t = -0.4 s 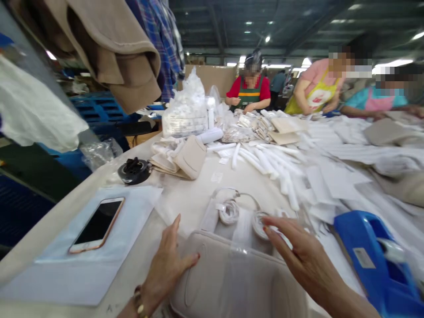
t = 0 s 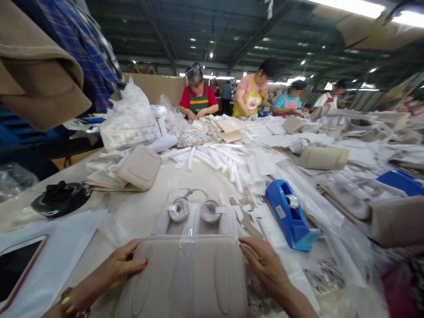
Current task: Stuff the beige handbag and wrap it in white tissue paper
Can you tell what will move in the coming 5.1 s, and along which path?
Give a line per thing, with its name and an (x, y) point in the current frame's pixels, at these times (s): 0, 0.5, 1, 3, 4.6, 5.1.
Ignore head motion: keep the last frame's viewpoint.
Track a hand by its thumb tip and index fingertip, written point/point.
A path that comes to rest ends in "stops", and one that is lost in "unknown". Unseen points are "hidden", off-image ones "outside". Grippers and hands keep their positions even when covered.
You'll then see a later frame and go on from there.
beige handbag: (185, 278) (185, 281) (190, 271) (201, 196) (198, 235) (194, 237)
white tissue paper strip: (116, 231) (116, 231) (116, 231) (110, 183) (271, 210) (275, 232)
left hand: (147, 256)/(154, 243) (148, 260)/(156, 245) (141, 262)/(155, 246) (151, 200)/(158, 201) (253, 247)/(248, 235) (243, 258)/(236, 249)
right hand: (245, 246)/(237, 243) (241, 260)/(240, 264) (243, 258)/(245, 259) (241, 214)/(240, 226) unknown

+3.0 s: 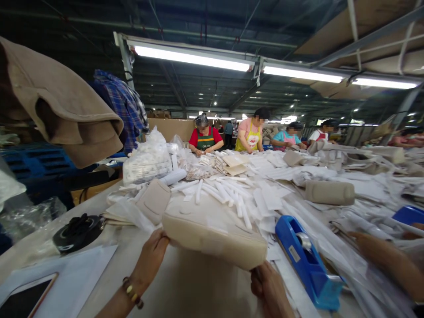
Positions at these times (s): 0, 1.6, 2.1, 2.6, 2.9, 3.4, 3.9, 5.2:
beige handbag: (212, 231) (207, 280) (203, 282) (200, 289) stops
white tissue paper strip: (136, 216) (281, 249) (289, 275) (245, 233) (284, 255) (276, 255) (307, 275) (246, 265)
left hand: (169, 234)/(174, 235) (269, 297)/(261, 281) (258, 312)/(250, 299) (246, 286)/(252, 277) (247, 278)/(252, 270) (246, 279)/(252, 276) (246, 277)/(253, 276) (241, 251)/(245, 253)

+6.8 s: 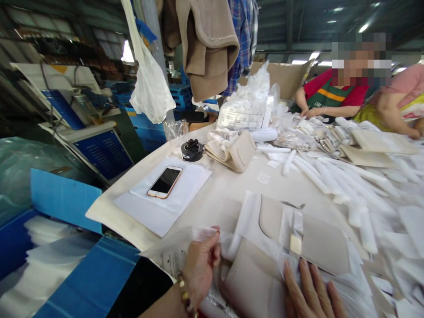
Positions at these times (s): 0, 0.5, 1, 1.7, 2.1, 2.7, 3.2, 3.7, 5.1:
white tissue paper strip: (205, 240) (210, 230) (234, 247) (276, 278) (302, 273) (299, 282) (310, 282) (307, 280) (327, 299)
left hand: (219, 232)/(219, 232) (216, 217)/(215, 229) unknown

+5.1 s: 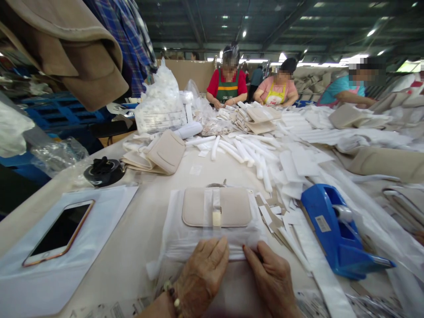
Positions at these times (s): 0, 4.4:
white tissue paper strip: (233, 251) (212, 248)
left hand: (224, 264)/(231, 249) (240, 274)/(248, 252)

